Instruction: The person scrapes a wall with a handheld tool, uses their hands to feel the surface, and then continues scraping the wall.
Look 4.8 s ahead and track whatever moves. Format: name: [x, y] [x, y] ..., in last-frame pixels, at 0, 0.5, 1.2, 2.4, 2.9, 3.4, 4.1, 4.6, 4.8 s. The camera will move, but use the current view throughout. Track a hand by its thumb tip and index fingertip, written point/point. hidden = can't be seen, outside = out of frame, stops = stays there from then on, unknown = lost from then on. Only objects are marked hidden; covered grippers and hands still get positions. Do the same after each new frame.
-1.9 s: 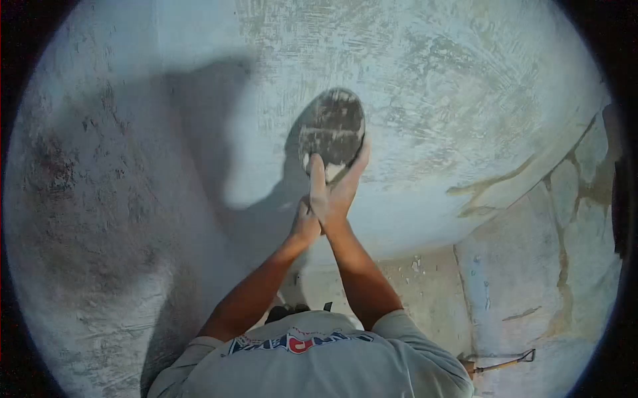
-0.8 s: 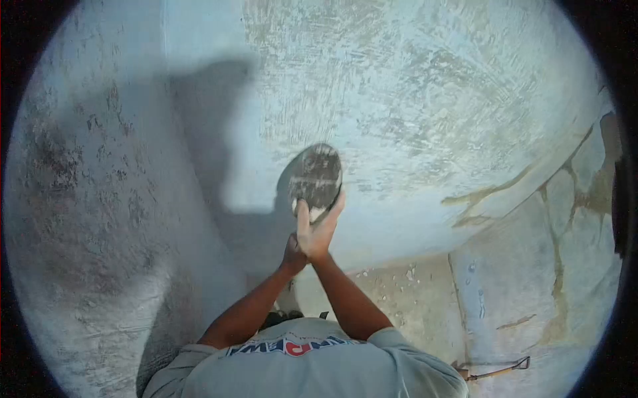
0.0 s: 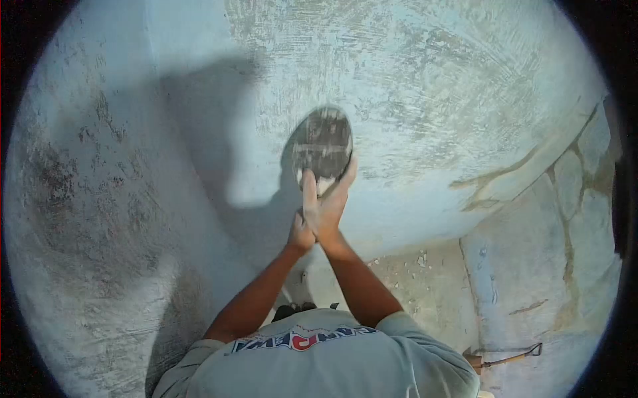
oval metal trowel: [323, 150] [317, 172] [328, 141] [337, 151] [342, 147] [334, 163] [350, 141] [347, 155] [343, 165]
left hand: [321, 207]/[321, 201] [314, 218]/[317, 213] [316, 203]/[321, 207] [323, 208]/[324, 208] [327, 207]/[330, 210] [322, 216]/[324, 220] [332, 199]/[340, 205] [333, 210]/[341, 213] [331, 215]/[338, 212]
right hand: [310, 175]/[353, 157] [310, 189]/[346, 171] [317, 164]/[357, 146] [326, 167]/[366, 149] [332, 164]/[372, 151] [328, 181]/[363, 165] [338, 157]/[383, 144] [333, 174]/[372, 159] [332, 180]/[369, 163]

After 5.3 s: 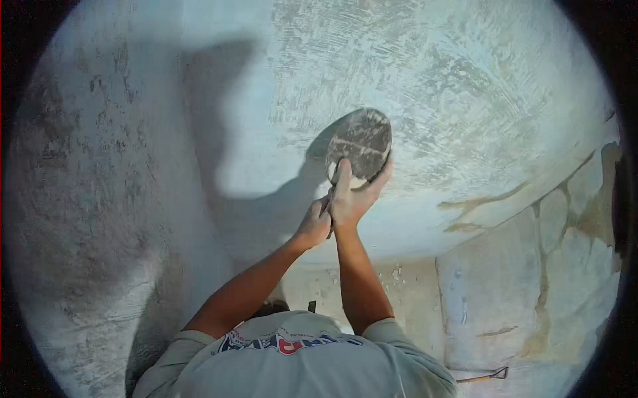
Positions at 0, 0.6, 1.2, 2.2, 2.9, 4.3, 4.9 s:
oval metal trowel: [359, 149] [342, 171] [350, 149] [348, 155] [355, 141] [353, 159] [347, 162]
left hand: [332, 204]/[338, 209] [325, 218]/[330, 224] [328, 203]/[335, 208] [327, 207]/[330, 212] [321, 195]/[323, 200] [322, 208]/[324, 213] [321, 214]/[321, 213]
right hand: [347, 163]/[388, 156] [334, 184]/[372, 174] [341, 165]/[382, 156] [340, 174]/[378, 163] [352, 159]/[390, 151] [344, 173]/[380, 168] [346, 177]/[375, 167]

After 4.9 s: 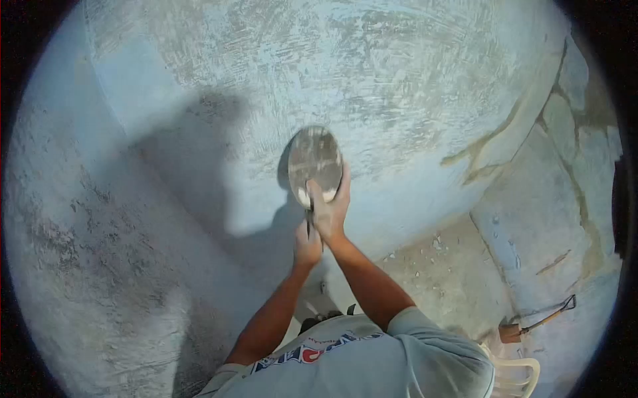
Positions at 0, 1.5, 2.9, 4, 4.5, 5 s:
oval metal trowel: [315, 166] [316, 179] [334, 239] [306, 193] [309, 182] [310, 195]
left hand: [314, 222]/[317, 220] [318, 226]/[319, 217] [351, 283]/[357, 284] [305, 202]/[311, 198] [314, 204]/[313, 196] [314, 209]/[308, 193]
right hand: [314, 182]/[341, 159] [311, 192]/[339, 170] [337, 254]/[350, 228] [327, 231]/[324, 233] [322, 223]/[320, 219] [320, 232]/[319, 235]

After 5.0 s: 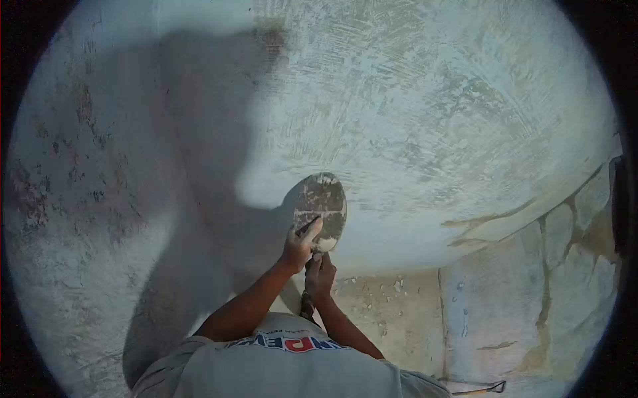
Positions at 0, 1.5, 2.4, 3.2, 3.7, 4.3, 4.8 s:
oval metal trowel: [321, 211] [273, 191] [264, 209] [263, 200] [260, 203] [255, 201] [253, 207]
left hand: [321, 228]/[321, 208] [264, 204]/[271, 202] [257, 218]/[259, 221] [255, 209]/[256, 209] [250, 217]/[253, 221] [256, 216]/[248, 214] [250, 217]/[252, 219]
right hand: [316, 251]/[312, 252] [274, 238]/[270, 252] [258, 256]/[253, 265] [258, 247]/[252, 262] [258, 250]/[250, 264] stops

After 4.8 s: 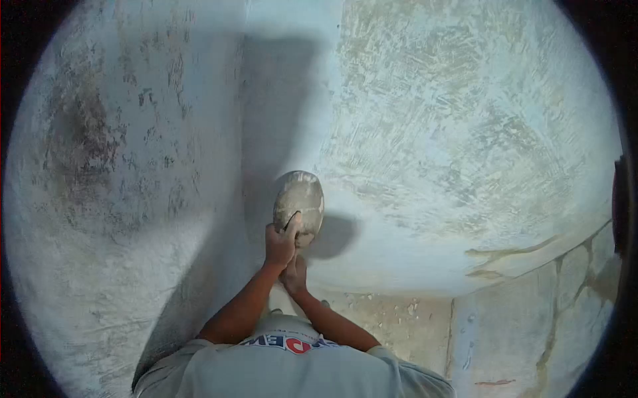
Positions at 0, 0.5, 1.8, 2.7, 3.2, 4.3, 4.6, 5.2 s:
oval metal trowel: [299, 207] [305, 190] [304, 209] [308, 216] [309, 214] [318, 195] [306, 217] [307, 205]
left hand: [297, 216]/[296, 218] [299, 205]/[292, 210] [302, 218]/[294, 214] [305, 225]/[298, 228] [308, 223]/[303, 218] [315, 208]/[314, 203] [304, 220]/[305, 219] [300, 220]/[289, 215]
right hand: [293, 249]/[280, 260] [289, 245]/[280, 252] [293, 249]/[283, 260] [291, 258]/[281, 271] [299, 251]/[288, 259] [305, 240]/[294, 249] [299, 249]/[289, 261] [285, 256]/[285, 261]

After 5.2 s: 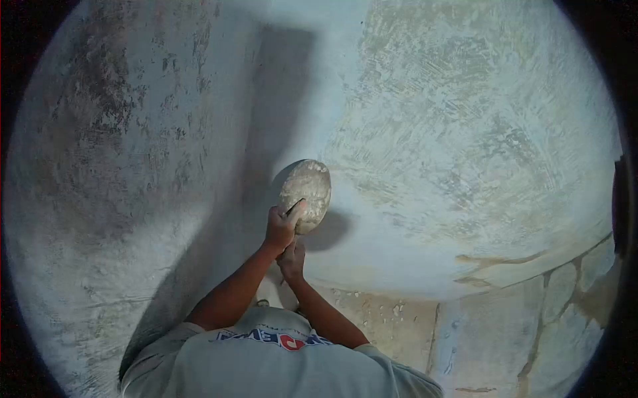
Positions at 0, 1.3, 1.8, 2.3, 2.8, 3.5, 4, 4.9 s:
oval metal trowel: [306, 195] [295, 201] [302, 194] [298, 210] [311, 192] [301, 202] [305, 201] [300, 205]
left hand: [299, 209]/[288, 204] [293, 210]/[282, 204] [300, 210]/[290, 204] [301, 218]/[292, 218] [305, 204]/[294, 201] [299, 213]/[288, 212] [306, 209]/[295, 206] [300, 210]/[297, 210]
right hand: [280, 245]/[279, 250] [280, 240]/[274, 249] [284, 240]/[278, 249] [273, 256]/[274, 256] [283, 238]/[284, 239] [288, 243]/[277, 251] [280, 243]/[282, 241] [281, 246]/[279, 250]

